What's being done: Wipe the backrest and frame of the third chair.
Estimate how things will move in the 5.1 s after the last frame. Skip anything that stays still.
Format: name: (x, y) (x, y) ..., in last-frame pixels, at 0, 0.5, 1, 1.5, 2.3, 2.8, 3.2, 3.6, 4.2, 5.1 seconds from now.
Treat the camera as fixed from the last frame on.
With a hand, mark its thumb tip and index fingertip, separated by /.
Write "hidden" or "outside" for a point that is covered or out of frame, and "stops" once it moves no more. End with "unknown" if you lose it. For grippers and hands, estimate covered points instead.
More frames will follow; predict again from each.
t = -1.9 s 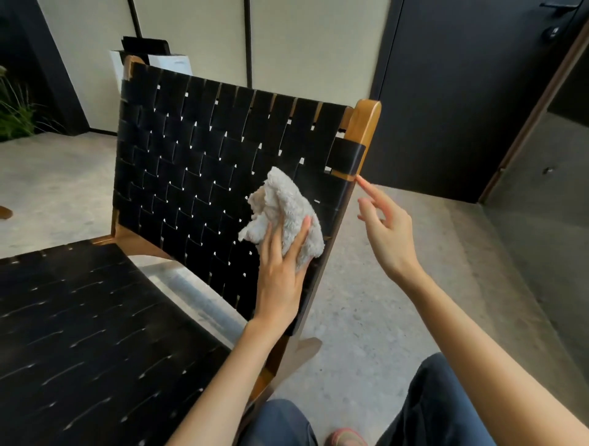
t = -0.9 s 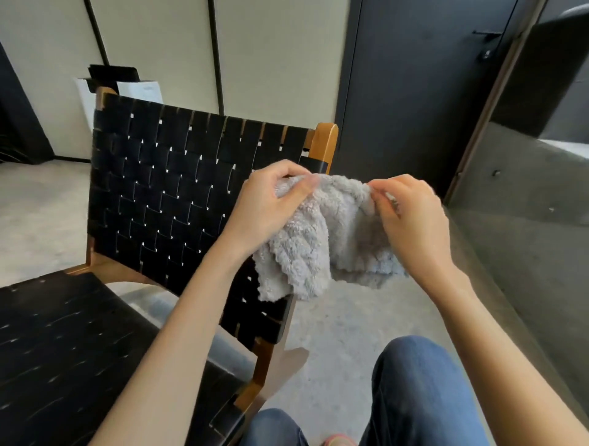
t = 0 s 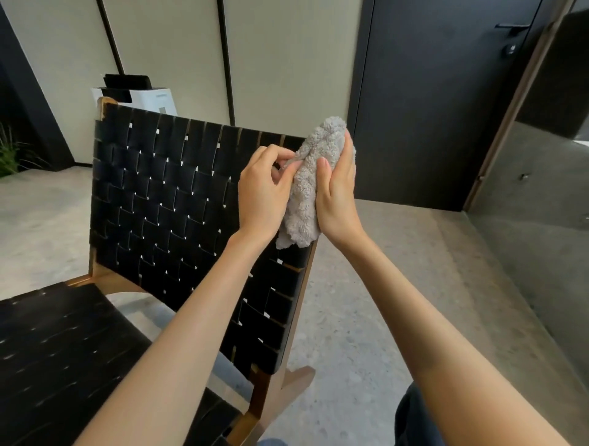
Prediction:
gray fluffy cleaning cloth: (313, 175) (305, 224) (281, 337) (259, 412) (273, 410) (262, 441) outside (235, 442) outside outside
left hand: (299, 159)/(296, 157) (291, 202)/(292, 194) (260, 318)/(263, 310) (243, 400)/(247, 389) (254, 374)/(256, 367) outside/(222, 434) outside outside outside unknown
right hand: (321, 158)/(343, 134) (302, 225)/(333, 195) (267, 338)/(309, 299) (253, 419)/(288, 370) (291, 388)/(305, 376) (273, 422)/(280, 414) outside/(225, 440) outside/(224, 421) outside outside

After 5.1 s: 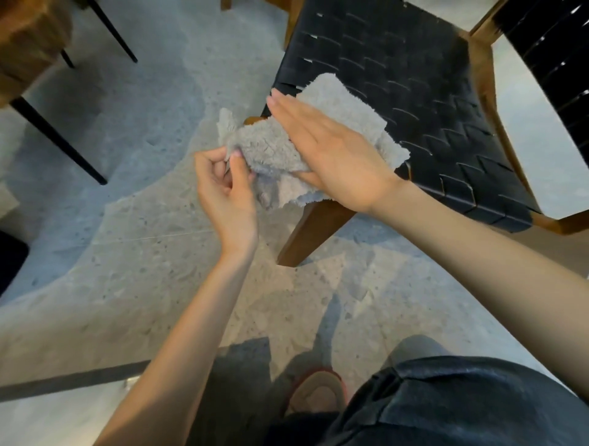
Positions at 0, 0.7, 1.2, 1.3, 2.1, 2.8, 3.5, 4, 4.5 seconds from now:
gray fluffy cleaning cloth: (304, 138) (410, 184) (341, 258) (332, 278) (337, 222) (298, 260) (322, 238) (350, 227) (523, 308)
left hand: (232, 156)/(232, 159) (331, 237)/(332, 232) (331, 257)/(332, 253) (324, 265)/(325, 261) (333, 206)/(319, 184) (290, 259)/(287, 250) (308, 237)/(296, 217) (341, 219)/(332, 207) (502, 281)/(503, 277)
right hand: (295, 172)/(276, 100) (412, 225)/(389, 191) (353, 265)/(351, 224) (340, 275)/(331, 254) (345, 215)/(362, 213) (299, 260)/(302, 246) (330, 236)/(327, 233) (366, 226)/(358, 234) (539, 287)/(537, 296)

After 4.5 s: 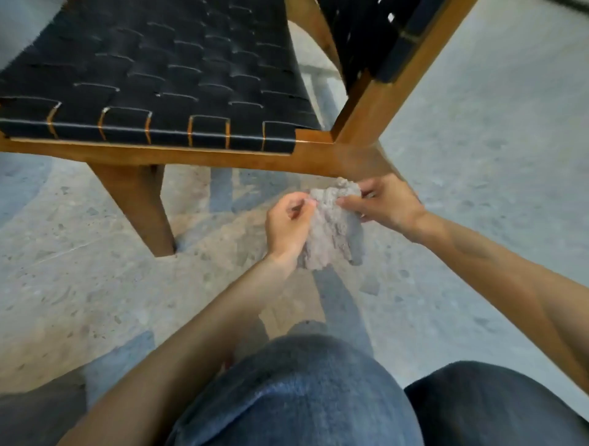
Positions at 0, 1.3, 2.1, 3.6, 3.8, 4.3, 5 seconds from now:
gray fluffy cleaning cloth: (331, 221) (368, 155) (402, 194) (370, 172) (388, 190) (409, 179) hidden
left hand: (310, 202)/(309, 198) (347, 174)/(328, 180) (397, 208)/(393, 203) (350, 183)/(348, 182) (370, 202)/(369, 202) (381, 171)/(371, 180) unknown
right hand: (335, 197)/(341, 206) (364, 154)/(381, 133) (411, 197)/(414, 199) (386, 168)/(389, 169) (396, 185)/(404, 182) (431, 146)/(436, 148) unknown

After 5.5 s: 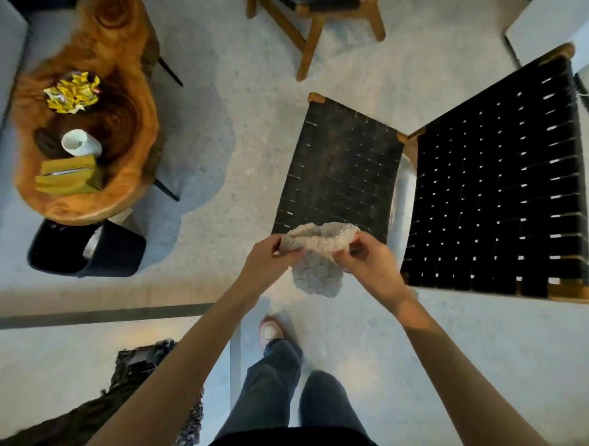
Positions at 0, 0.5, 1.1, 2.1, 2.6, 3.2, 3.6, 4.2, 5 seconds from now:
gray fluffy cleaning cloth: (318, 255) (219, 147) (234, 42) (297, 102) (307, 120) (299, 159) (301, 146) (294, 163) (280, 216)
left hand: (302, 244)/(295, 238) (200, 136)/(199, 135) (220, 29)/(222, 21) (295, 95)/(292, 96) (313, 109)/(311, 108) (303, 145)/(299, 142) (302, 131)/(302, 126) (297, 151)/(296, 147) (284, 205)/(280, 201)
right hand: (333, 249)/(340, 235) (234, 141)/(241, 135) (248, 42)/(256, 40) (301, 99)/(308, 102) (313, 112)/(318, 108) (305, 152)/(308, 147) (309, 138)/(313, 133) (302, 155)/(303, 148) (290, 210)/(292, 202)

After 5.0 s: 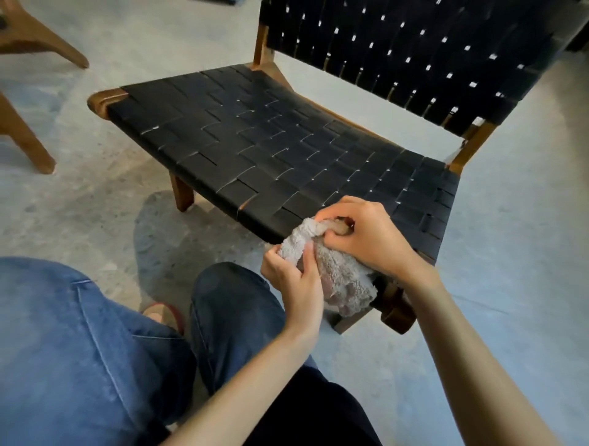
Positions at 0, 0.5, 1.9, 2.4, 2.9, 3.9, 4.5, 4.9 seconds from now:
gray fluffy cleaning cloth: (331, 262) (258, 204) (170, 199) (171, 143) (186, 179) (188, 170) (197, 181) (231, 206)
left hand: (310, 241)/(295, 246) (240, 200)/(226, 206) (152, 187)/(148, 186) unknown
right hand: (327, 233)/(313, 220) (268, 191)/(263, 181) (178, 194)/(177, 193) (180, 167)/(179, 139) (186, 197)/(176, 172) (171, 173)/(187, 149) (193, 185)/(202, 167) (231, 213)/(238, 189)

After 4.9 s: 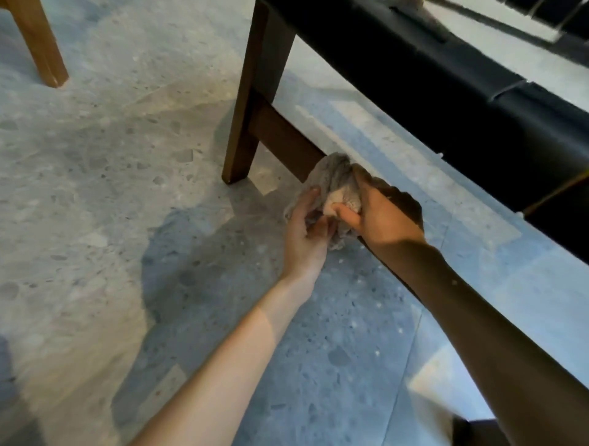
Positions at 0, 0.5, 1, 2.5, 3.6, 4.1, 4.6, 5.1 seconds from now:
gray fluffy cleaning cloth: (336, 189) (421, 270) (492, 341) outside outside outside outside outside
left hand: (325, 217)/(322, 188) (405, 299)/(403, 267) (470, 372)/(480, 344) outside outside/(584, 411) (499, 434)/(500, 405) (532, 445)/(532, 422) outside/(500, 421)
right hand: (333, 200)/(353, 162) (421, 281)/(435, 256) (492, 360)/(536, 323) outside outside outside outside outside

